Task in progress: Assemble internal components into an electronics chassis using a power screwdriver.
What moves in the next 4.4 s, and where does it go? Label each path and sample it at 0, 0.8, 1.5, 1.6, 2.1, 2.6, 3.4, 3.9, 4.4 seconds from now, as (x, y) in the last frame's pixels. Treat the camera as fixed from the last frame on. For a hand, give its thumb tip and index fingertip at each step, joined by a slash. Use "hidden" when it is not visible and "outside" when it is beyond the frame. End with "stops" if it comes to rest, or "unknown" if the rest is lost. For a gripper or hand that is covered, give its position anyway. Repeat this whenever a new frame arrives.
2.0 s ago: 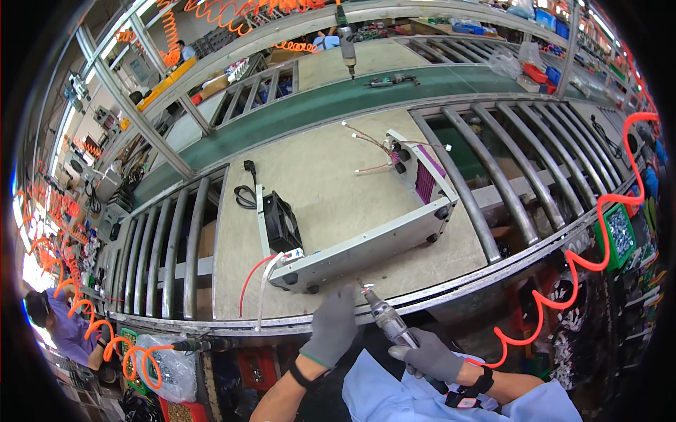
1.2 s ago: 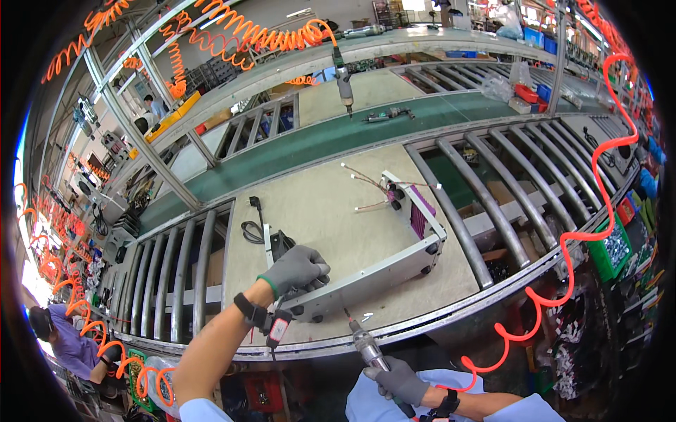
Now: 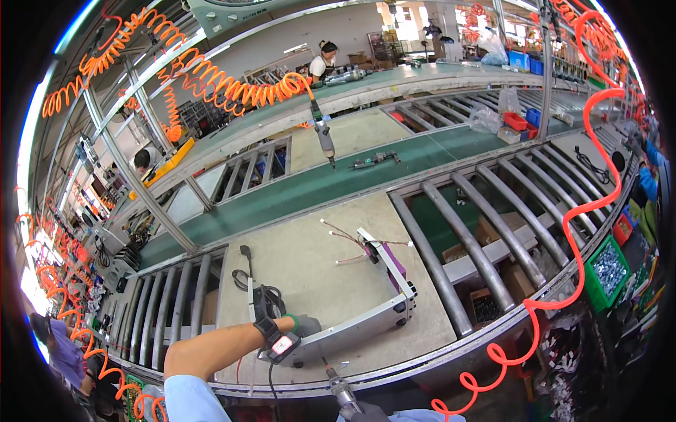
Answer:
silver air screwdriver with red hose: (344, 396) (363, 401) (400, 393) (396, 394) (393, 402) (391, 415) (397, 384) (395, 378) (392, 379)
left hand: (311, 340)/(315, 336) (324, 299)/(316, 296) (361, 351)/(360, 349) (362, 353)/(364, 354) (354, 359)/(358, 367) (347, 379)/(352, 385) (344, 368)/(339, 365) (327, 333)/(330, 329) (339, 296)/(338, 301)
right hand: (341, 411)/(346, 413) outside/(367, 415) (399, 413)/(403, 403) (395, 417)/(399, 404) outside/(400, 412) outside (393, 407)/(401, 404) (390, 400)/(398, 398) (388, 400)/(396, 399)

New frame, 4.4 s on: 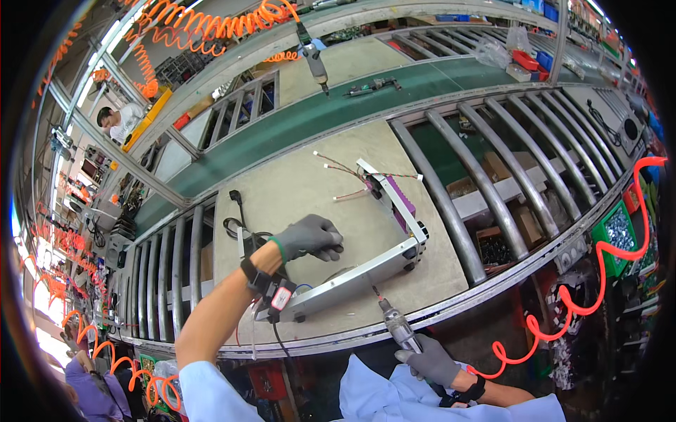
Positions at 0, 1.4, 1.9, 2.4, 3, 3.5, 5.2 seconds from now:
left hand: (340, 238)/(338, 243) (371, 274)/(368, 276) (362, 282)/(366, 282) (361, 282)/(367, 281) (362, 283)/(368, 282) (360, 279)/(360, 279) (185, 407)/(181, 403)
right hand: (398, 354)/(405, 352) (393, 359)/(402, 356) (395, 357)/(400, 352) (395, 357)/(401, 353) (394, 356)/(400, 355) (393, 356)/(396, 351) (544, 214)/(540, 204)

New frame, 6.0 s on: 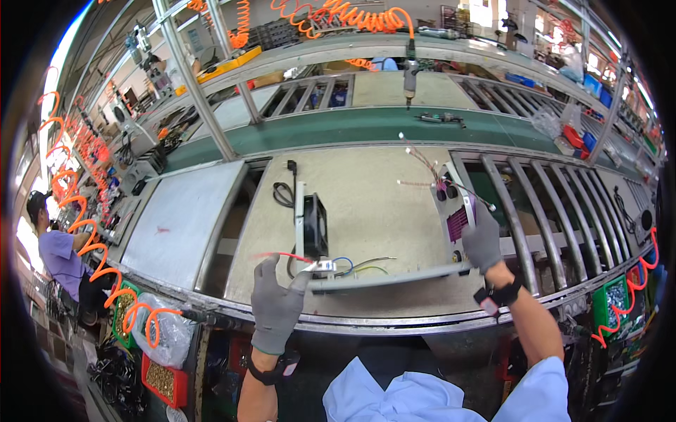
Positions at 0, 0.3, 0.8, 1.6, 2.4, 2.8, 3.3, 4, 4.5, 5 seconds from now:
green circuit board with four capacitors: hidden hidden hidden hidden hidden outside (360, 373) (363, 383) (370, 362) (371, 349)
small circuit board with two capacitors: hidden hidden hidden hidden hidden outside (302, 386) (285, 389) outside outside
left hand: (305, 276)/(278, 258) (329, 281)/(299, 271) (310, 325)/(276, 311) unknown
right hand: (470, 224)/(470, 203) (476, 268)/(496, 250) (471, 262)/(493, 248) (422, 284)/(431, 258) (382, 352)/(388, 329) (317, 412)/(311, 375) (377, 376)/(369, 369) (378, 391)/(378, 378) (389, 365)/(386, 349) (389, 342)/(376, 342)

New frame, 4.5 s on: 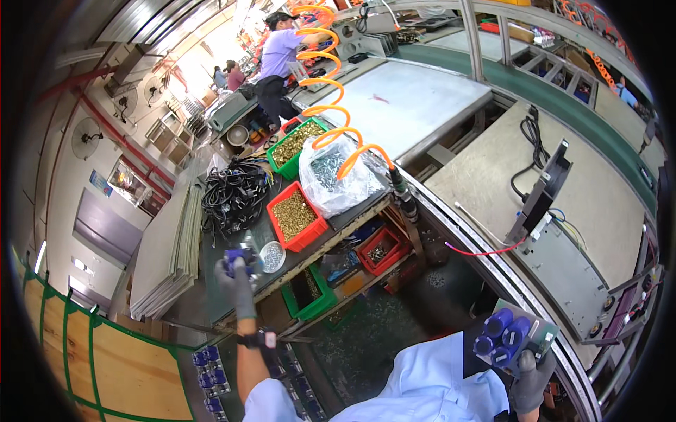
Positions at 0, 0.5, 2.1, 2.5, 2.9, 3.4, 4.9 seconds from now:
green circuit board with four capacitors: (512, 338) (521, 327) (578, 276) (581, 283) stops
small circuit board with two capacitors: (243, 262) (236, 281) stops
left hand: (239, 262)/(228, 259) (312, 273)/(301, 254) (569, 281)/(587, 251) (571, 288)/(588, 256) (573, 282)/(594, 253) stops
right hand: (529, 352)/(527, 338) (536, 333)/(524, 326) (560, 338)/(567, 329) (571, 331)/(578, 321) (574, 315)/(581, 303) (575, 317)/(582, 301) (570, 326)/(581, 303)

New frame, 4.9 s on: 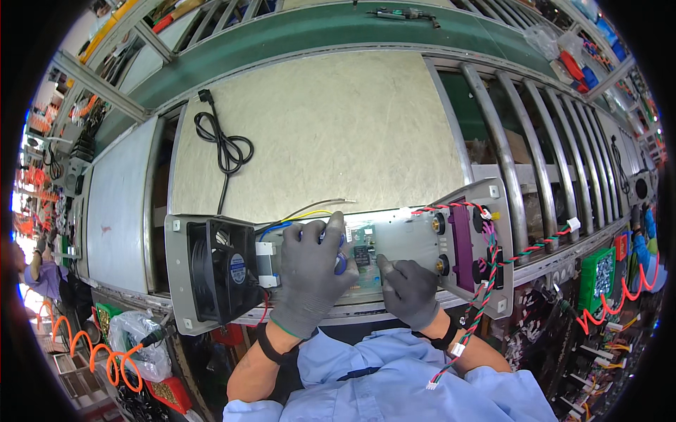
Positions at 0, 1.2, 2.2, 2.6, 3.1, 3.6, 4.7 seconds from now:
grey air screwdriver with orange hose: outside outside outside hidden hidden hidden (395, 305)
green circuit board with four capacitors: (353, 256) (328, 253) stops
left hand: (345, 261)/(340, 214) (332, 301)/(321, 291) (343, 302)/(340, 294) (325, 314)/(315, 307) (195, 390)/(189, 390) (165, 370)/(162, 369) (161, 368)/(160, 367)
right hand: (391, 281)/(380, 258) (555, 237)/(548, 230) outside unknown

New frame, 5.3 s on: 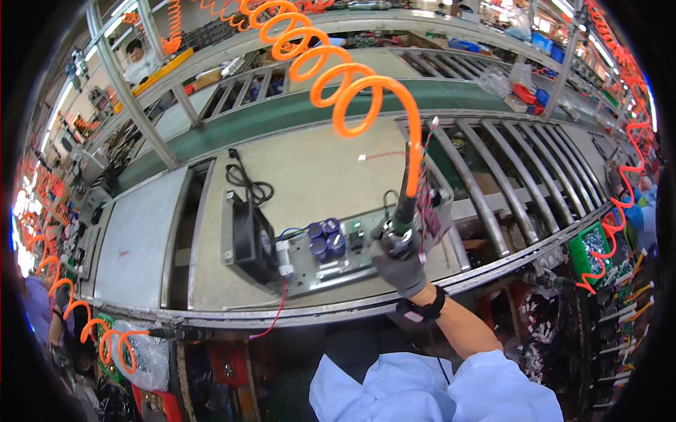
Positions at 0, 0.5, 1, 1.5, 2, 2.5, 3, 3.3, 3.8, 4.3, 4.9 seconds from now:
grey air screwdriver with orange hose: (397, 238) (419, 234) (363, 228) (358, 242) (423, 235) (417, 247) (427, 242) (437, 249) (409, 249) (383, 250) (409, 204)
small round dish of screws: hidden hidden hidden outside (229, 384) (371, 294) (368, 292) stops
left hand: (150, 400)/(150, 400) (157, 411)/(151, 406) (153, 416)/(145, 413) outside (255, 391)/(216, 376) (383, 310)/(364, 282) (381, 309)/(359, 281) (381, 310)/(362, 287) (382, 308)/(358, 282) (386, 308)/(359, 283) (383, 307)/(357, 277)
right hand: (372, 243)/(378, 233) (393, 247)/(395, 231) (348, 233)/(347, 215) (334, 250)/(333, 235) (396, 240)/(400, 226) (387, 248)/(388, 239) (392, 251)/(399, 235) (389, 264)/(396, 245) (371, 263)/(375, 241) (352, 263)/(353, 245) (375, 220)/(375, 201)

